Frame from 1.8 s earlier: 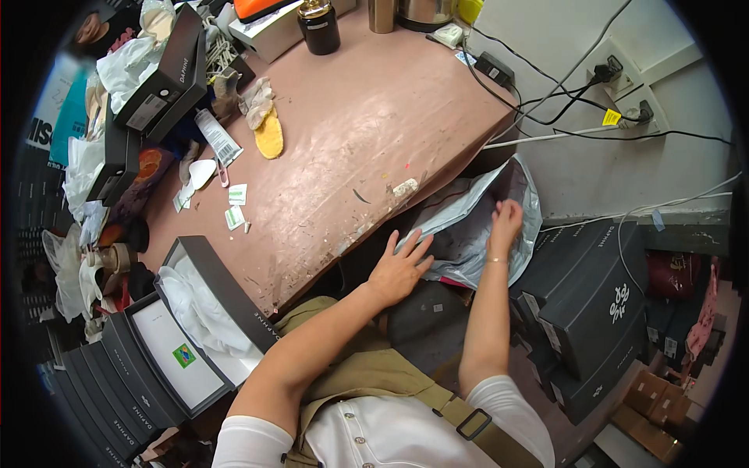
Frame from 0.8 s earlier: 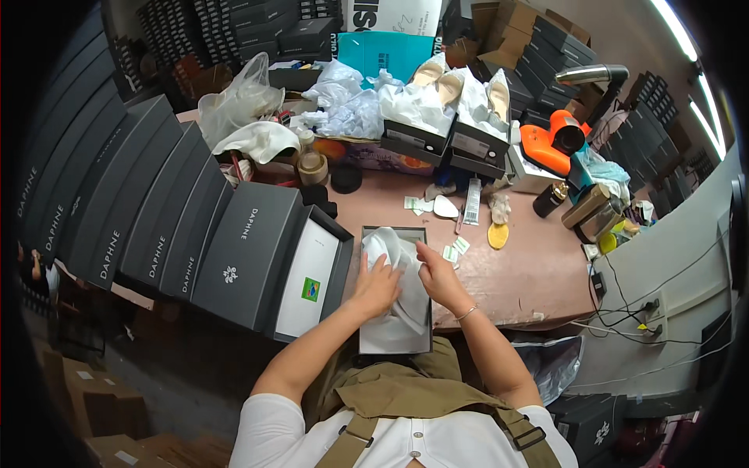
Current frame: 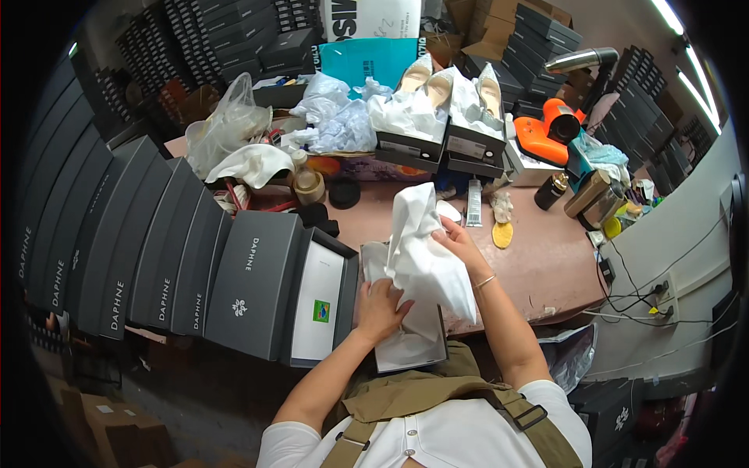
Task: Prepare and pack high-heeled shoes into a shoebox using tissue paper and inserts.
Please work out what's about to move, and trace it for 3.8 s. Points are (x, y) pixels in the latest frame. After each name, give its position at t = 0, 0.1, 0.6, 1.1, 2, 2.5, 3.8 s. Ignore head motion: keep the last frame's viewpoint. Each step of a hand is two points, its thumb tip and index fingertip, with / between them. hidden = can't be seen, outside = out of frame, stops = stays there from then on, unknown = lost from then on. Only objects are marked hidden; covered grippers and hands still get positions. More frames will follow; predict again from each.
white fabric dust bag: (424, 252) (413, 269) (364, 275) (368, 285) (357, 285) (342, 289) (342, 289)
silver glitter high-heeled shoe: hidden hidden hidden hidden (477, 306) (418, 316) (414, 351)
white tissue paper: hidden hidden hidden hidden hidden (391, 262) (490, 288)
left hand: (411, 303)/(400, 294) (408, 308)/(398, 286) (338, 331)/(357, 316) (340, 321)/(365, 312) (270, 292)/(273, 279) (358, 299)/(390, 294) (406, 330)/(436, 344)
right hand: (433, 233)/(426, 218) (432, 249)/(428, 230) (411, 309)/(416, 295) (414, 314)/(420, 297) (494, 285)/(484, 283) (446, 350)/(440, 327) (519, 293)/(515, 291)

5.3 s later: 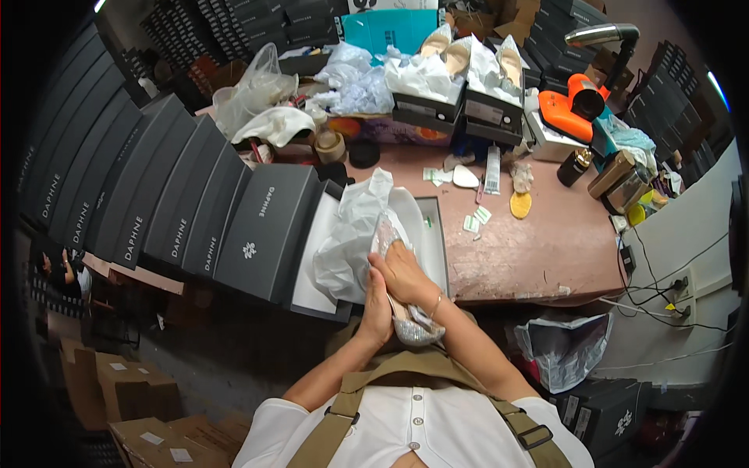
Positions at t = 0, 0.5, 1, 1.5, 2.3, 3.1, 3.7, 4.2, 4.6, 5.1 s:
silver glitter high-heeled shoe: (400, 287) (358, 282) (376, 295) (370, 296) (361, 310) (351, 293) (338, 274) (363, 244) (373, 246) (338, 218)
white fabric dust bag: (408, 222) (408, 222) (408, 222) (408, 222) (408, 222) (408, 222) (408, 222) (408, 222) (408, 222) (405, 240)
left hand: (370, 269)/(385, 254) (361, 283)/(377, 289) (367, 326)/(382, 326) (367, 321)/(378, 316) (366, 333)/(376, 326) (365, 304)/(384, 310) (368, 272)/(399, 274) (375, 257)/(375, 244) (392, 281)/(372, 253) (352, 243)/(332, 213)
right hand: (371, 269)/(368, 259) (412, 293)/(412, 274) (407, 309)/(396, 282) (403, 312)/(391, 280) (383, 340)/(370, 296) (377, 309)/(376, 272) (412, 306)/(408, 289) (396, 332)/(395, 296) (422, 334)/(411, 309) (394, 279)/(402, 244)

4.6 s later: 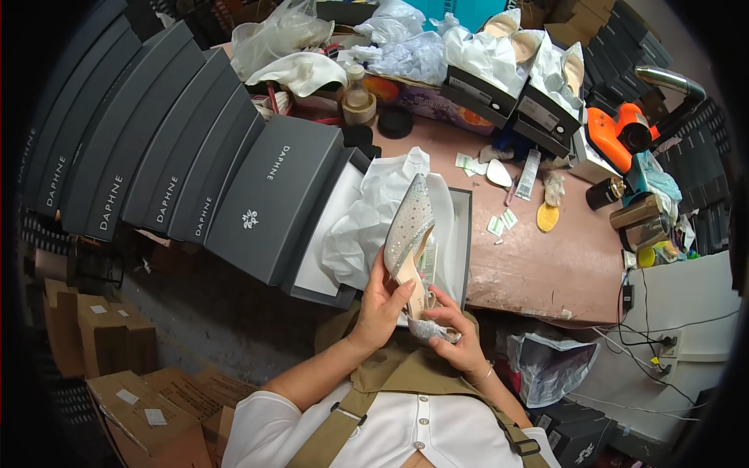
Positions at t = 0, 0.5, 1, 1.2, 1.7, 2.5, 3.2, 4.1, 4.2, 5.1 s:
silver glitter high-heeled shoe: (412, 255) (378, 217) (395, 222) stops
white fabric dust bag: (441, 228) (425, 228) (432, 246) (414, 244) (440, 253) (382, 255) (395, 237) (450, 215) hidden hidden
silver glitter high-heeled shoe: hidden hidden hidden hidden hidden (441, 248) (500, 298) (422, 299) (416, 301) (395, 282)
white tissue paper: hidden hidden hidden hidden hidden hidden hidden (423, 241) (437, 244) (437, 231)
left hand: (413, 283)/(394, 244) (372, 228)/(357, 191) (438, 303)/(407, 253) (399, 271)/(394, 248) (377, 279)/(377, 224) (334, 217)/(368, 204) (314, 185)/(337, 167) (389, 250)/(420, 250) (391, 251)/(422, 255) (360, 250)/(411, 262)
right hand: (431, 343)/(425, 315) (405, 269)/(422, 233) (436, 251)/(455, 220) (423, 267)/(439, 236) (447, 231)/(443, 221) (397, 314)/(401, 310) (525, 283)/(524, 284) (439, 291)/(445, 282) (464, 281)/(457, 271) (428, 275)/(425, 263)

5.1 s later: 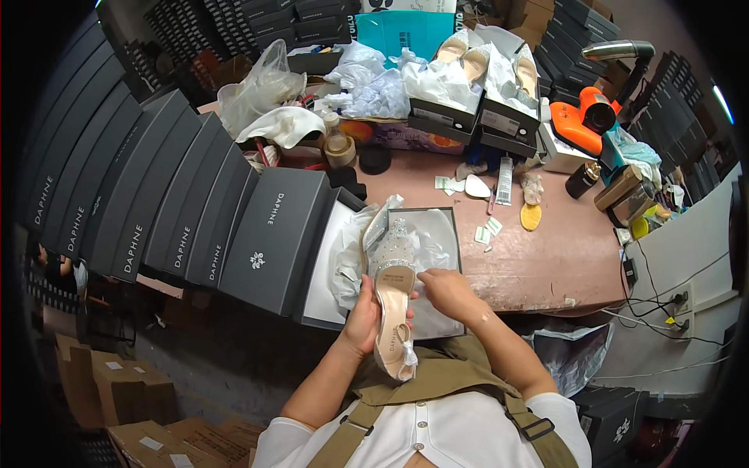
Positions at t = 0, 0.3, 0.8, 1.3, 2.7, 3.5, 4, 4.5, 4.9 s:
silver glitter high-heeled shoe: (394, 298) (406, 284) (400, 311) (405, 323) (373, 342) (367, 344) (368, 346) (368, 348) (371, 353)
left hand: (359, 274)/(406, 278) (374, 283)/(406, 271) (355, 250)/(379, 249) (364, 256)/(393, 256) (380, 348)/(392, 333) (375, 348)/(387, 336) (371, 355)/(385, 341) (372, 354)/(384, 342) (361, 353)/(373, 337)
right hand: (425, 289)/(422, 279) (382, 284)/(388, 269) (363, 313)/(375, 289) (407, 323)/(403, 302) (414, 327)/(402, 297) (408, 340)/(394, 297) (406, 353)/(385, 326) (403, 358)/(381, 335) (411, 359)/(385, 338)

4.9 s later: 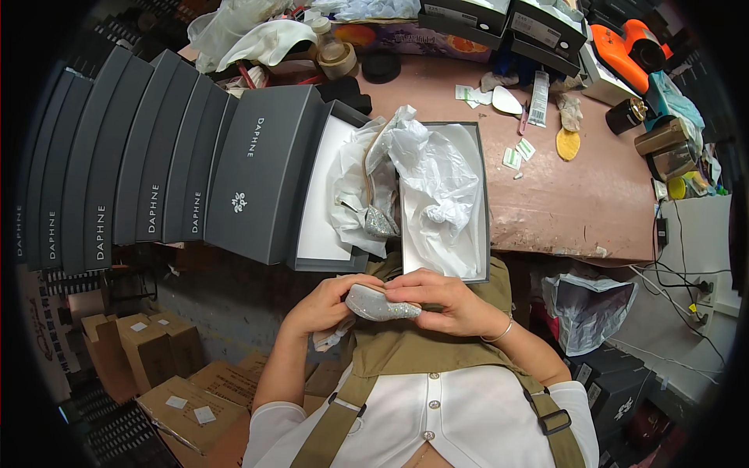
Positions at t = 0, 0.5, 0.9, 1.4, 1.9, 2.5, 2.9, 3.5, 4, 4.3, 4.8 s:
silver glitter high-heeled shoe: (374, 305) (381, 306) (367, 308) (349, 272) (363, 253) (426, 209) (446, 214) (456, 210) (445, 215) (366, 167) (305, 164)
left hand: (365, 301)/(379, 282) (352, 303)/(368, 276) (370, 312)/(385, 294) (361, 277)/(375, 268) (372, 245)/(393, 247) (409, 214)/(402, 176) (410, 216)/(406, 183) (433, 235)/(437, 224) (405, 246)/(409, 234) (368, 189)/(384, 176) (343, 205)/(357, 195)
right hand: (420, 317)/(388, 295) (425, 314)/(393, 285) (399, 313)/(382, 271) (397, 280)/(387, 246) (412, 285)/(402, 268) (480, 276)/(471, 237) (506, 261)/(479, 233) (523, 237)/(478, 226) (514, 246)/(467, 233) (479, 212)/(463, 210) (359, 103)/(355, 98)

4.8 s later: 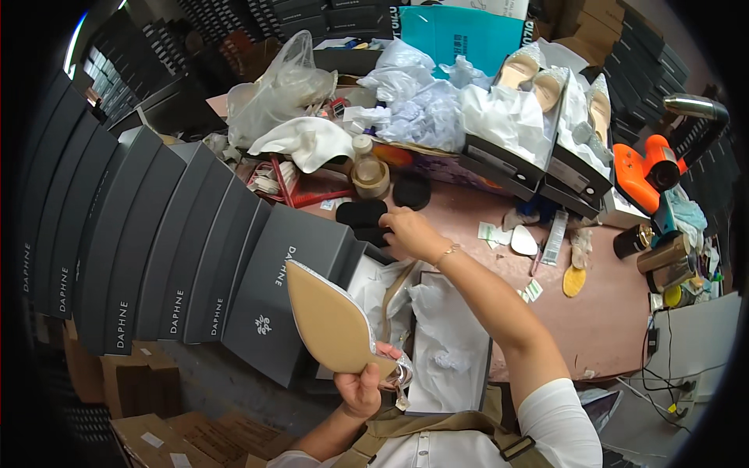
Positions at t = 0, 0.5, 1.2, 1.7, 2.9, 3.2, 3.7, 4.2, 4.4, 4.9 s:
silver glitter high-heeled shoe: (396, 298) (396, 298) (396, 298) (396, 298) (356, 387) (368, 376) (366, 327) (391, 321) (394, 337) (399, 333)
silver glitter high-heeled shoe: (342, 328) (318, 313) (378, 340) (440, 342) (463, 348) (463, 348) (463, 348) (457, 345) (462, 362) (511, 340)
black cloth pad: (372, 235) (408, 214) (421, 388) (484, 376) (443, 409) (445, 408) (541, 319) stops
left hand: (370, 365)/(382, 350) (351, 344)/(366, 328) (359, 344)/(402, 326) (447, 366)/(445, 343) (345, 381)/(387, 329) (369, 406)/(419, 356) (387, 346)/(375, 314) (391, 332)/(368, 300) (392, 348)/(370, 316) (396, 347)/(378, 316)
right hand: (388, 234)/(385, 227) (424, 229)/(418, 215) (435, 404)/(423, 396) (489, 390)/(489, 370) (456, 421)/(450, 404) (463, 424)/(457, 408) (502, 313)/(509, 293) (426, 398)/(446, 371) (443, 420)/(463, 396) (503, 380)/(520, 354)

